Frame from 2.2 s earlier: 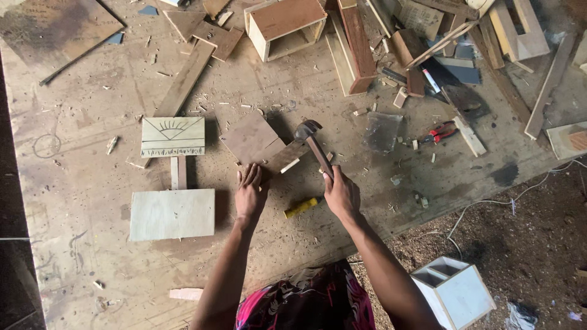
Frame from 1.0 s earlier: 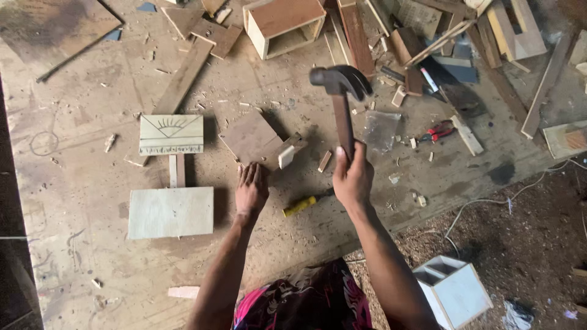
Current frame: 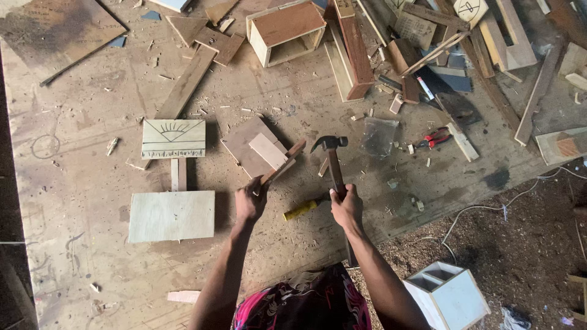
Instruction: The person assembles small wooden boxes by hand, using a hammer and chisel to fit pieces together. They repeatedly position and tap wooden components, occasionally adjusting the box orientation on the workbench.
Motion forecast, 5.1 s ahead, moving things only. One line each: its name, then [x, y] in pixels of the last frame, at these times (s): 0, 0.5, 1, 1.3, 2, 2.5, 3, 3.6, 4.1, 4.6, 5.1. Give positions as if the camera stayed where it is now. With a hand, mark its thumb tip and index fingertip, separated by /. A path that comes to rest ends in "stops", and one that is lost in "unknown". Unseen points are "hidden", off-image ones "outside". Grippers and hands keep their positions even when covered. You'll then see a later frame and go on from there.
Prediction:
claw hammer: [336, 174] [322, 175] [332, 184] [329, 195] [320, 209] [313, 209] [312, 206] [305, 204] [290, 203] [284, 200] [290, 198]
wooden slat with attached pale block: [280, 163] [275, 160] [254, 154] [248, 156] [246, 155] [246, 155] [246, 155] [239, 151] [230, 140] [244, 112] [247, 141]
left hand: [267, 182]/[265, 177] [259, 178]/[255, 176] [236, 169]/[237, 166] [231, 170]/[225, 167] [280, 210]/[284, 200] [270, 216]/[268, 224] [250, 205]/[255, 220] [218, 158]/[206, 156] [232, 129]/[199, 122] [243, 114]/[232, 96] [240, 141]/[237, 124]
right hand: [331, 192]/[340, 192] [325, 195]/[335, 191] [344, 201]/[349, 189] [336, 211]/[339, 207] [328, 225]/[334, 213] [318, 227]/[326, 223] [315, 226]/[322, 220] [308, 224]/[315, 219] [291, 221]/[299, 215] [286, 220]/[292, 218] [290, 218]/[294, 219]

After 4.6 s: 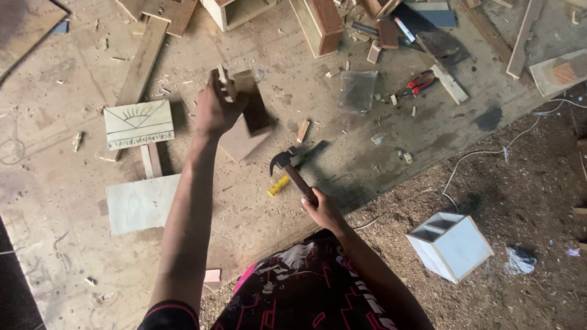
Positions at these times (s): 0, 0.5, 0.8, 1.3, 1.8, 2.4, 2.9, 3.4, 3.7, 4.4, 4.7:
claw hammer: [298, 181] [303, 177] [307, 177] [306, 177] [312, 174] [321, 175] [346, 181] [376, 176] [379, 171] [370, 165] [376, 162]
wooden slat with attached pale block: [242, 96] [250, 127] [252, 131] [217, 131] [191, 143] stops
left hand: [241, 98]/[225, 79] [242, 127]/[235, 108] [245, 124]/[244, 118] [194, 138]/[186, 135] [242, 187]/[240, 185] [262, 202]/[260, 194] [287, 210]/[285, 204] [327, 162]/[327, 158] [338, 153]/[340, 149] [338, 155]/[339, 150] [332, 151]/[332, 147]
right hand: [303, 201]/[309, 197] [307, 198]/[311, 198] [309, 196]/[314, 196] [311, 197]/[316, 196] [316, 195]/[322, 196] [326, 197]/[331, 197] [340, 196]/[346, 203] [374, 189]/[380, 197] [379, 183]/[384, 194] [377, 176]/[386, 187] [381, 174]/[387, 184]

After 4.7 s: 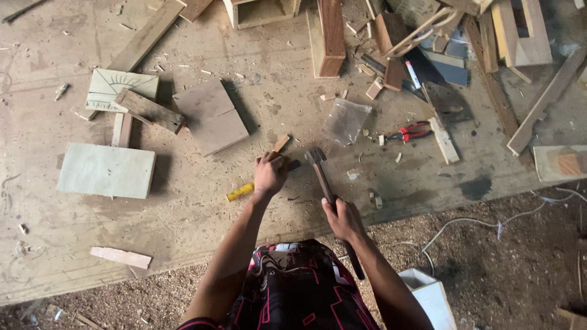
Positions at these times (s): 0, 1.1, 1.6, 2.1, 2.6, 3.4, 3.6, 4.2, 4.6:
claw hammer: [326, 188] [252, 206] [249, 211] [243, 217] [227, 217] [194, 234] [181, 247] [173, 269] [168, 257]
plain whitish rectangular board: [106, 171] [106, 171] [125, 175] [121, 184] [134, 188] [137, 271] [140, 290] [159, 293] [168, 288]
small board with sun drawing: [119, 89] [119, 89] [119, 89] [119, 89] [123, 106] [149, 183] [142, 200] [139, 208] [151, 202]
bunch of thin wooden strips: [122, 130] [122, 130] [122, 130] [122, 130] [130, 146] [144, 227] [142, 247] [149, 247] [164, 253]
left hand: [286, 164]/[288, 159] [124, 184]/[114, 199] [138, 190]/[142, 197] [111, 200]/[100, 206] [74, 181]/[80, 189] [76, 261]/[83, 271] [79, 288]/[89, 296] [95, 304]/[115, 305] [109, 300]/[122, 299]
right hand: [325, 202]/[330, 214] [252, 223]/[262, 231] [247, 228]/[258, 238] [241, 235]/[251, 248] [231, 237]/[247, 242] [205, 249]/[220, 244] [193, 261]/[204, 253] [188, 274]/[195, 261] [194, 270]/[198, 258]

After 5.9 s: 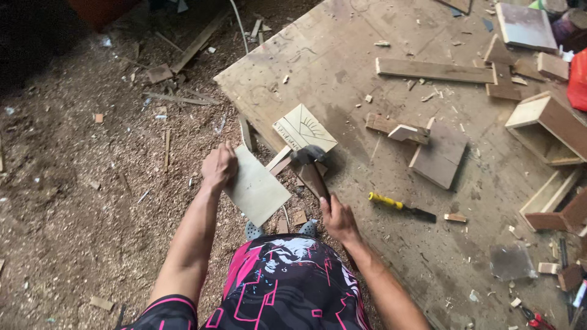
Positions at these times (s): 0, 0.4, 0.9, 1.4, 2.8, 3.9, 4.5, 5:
claw hammer: [315, 180] [321, 177] [310, 185] [352, 161] [291, 171] [373, 166] stops
plain whitish rectangular board: [255, 186] [258, 186] [256, 181] [280, 166] [242, 158] [320, 133] [319, 114] [319, 114]
small board with sun drawing: [305, 131] [305, 130] [311, 143] [326, 119] hidden hidden hidden [262, 142]
bunch of thin wooden strips: [280, 160] [283, 162] [283, 160] [303, 141] hidden hidden hidden [276, 152]
left hand: [228, 142]/[227, 155] [231, 145]/[231, 159] [231, 137]/[229, 152] [251, 125]/[249, 138] [200, 127]/[207, 142] [312, 126]/[308, 129] [293, 149]/[290, 138] [257, 160]/[251, 151]
right hand: [323, 199]/[324, 205] [326, 200]/[324, 199] [315, 202]/[319, 200] [348, 179]/[352, 187] [295, 188]/[300, 189] [364, 183]/[371, 186] [335, 173]/[345, 166] [282, 173]/[284, 169]

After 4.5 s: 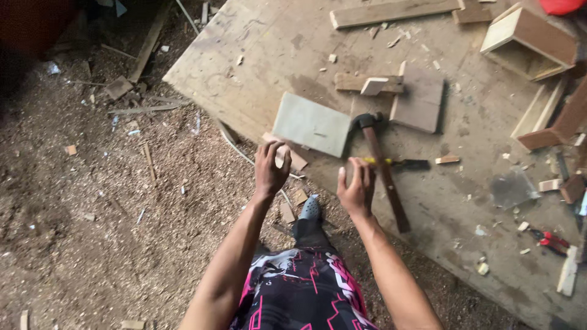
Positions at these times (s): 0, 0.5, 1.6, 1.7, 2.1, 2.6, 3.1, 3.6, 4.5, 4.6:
small board with sun drawing: hidden [253, 150] [253, 150] [253, 150] [257, 153] [265, 156] [252, 172] [253, 181] [169, 238] [166, 233]
bunch of thin wooden strips: hidden [271, 159] [271, 159] [271, 159] [271, 159] [271, 159] [297, 184] [298, 181] [201, 227] [208, 232]
left hand: [288, 154]/[281, 143] [254, 166]/[244, 159] [273, 164]/[268, 165] [272, 166]/[268, 168] [274, 168]/[278, 171] [279, 170]/[280, 172] [284, 178]/[284, 181] [277, 188]/[279, 190] [197, 234]/[203, 238] [197, 229]/[203, 235]
right hand: [342, 170]/[350, 160] [284, 176]/[285, 171] [298, 160]/[308, 160] [298, 162]/[311, 162] [293, 154]/[316, 149] [298, 157]/[306, 161] [325, 202]/[331, 194] [325, 193]/[330, 184] [227, 229]/[230, 226] [230, 232]/[235, 228]

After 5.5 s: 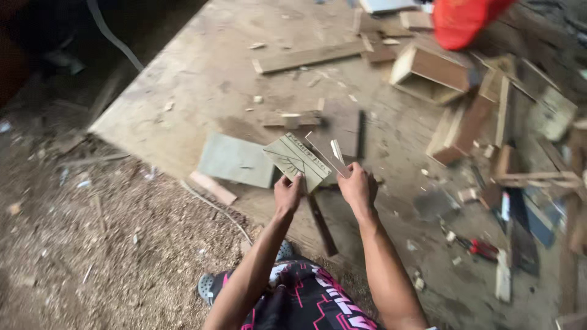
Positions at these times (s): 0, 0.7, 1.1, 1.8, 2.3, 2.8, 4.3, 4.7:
claw hammer: [320, 222] [320, 222] [284, 199] [294, 183] [293, 187] [291, 187] [247, 158] [245, 162]
plain whitish rectangular board: [237, 160] [237, 160] [237, 160] [208, 166] [206, 157] [215, 148] [218, 133] [215, 132]
small board with sun drawing: [296, 160] [316, 167] [316, 149] stops
bunch of thin wooden strips: [330, 154] [379, 155] stops
left hand: [300, 172]/[301, 172] [311, 175]/[309, 180] [288, 172]/[288, 157] [230, 172]/[233, 183] [220, 187]/[191, 162] [205, 166]/[208, 168] [196, 95]/[206, 117] [193, 95]/[208, 117]
right hand: [342, 171]/[349, 168] [342, 200]/[342, 200] [289, 215]/[298, 206] [287, 201]/[296, 211] [290, 207]/[298, 218] [290, 201]/[296, 215] [247, 191]/[254, 190] [249, 193]/[260, 190]

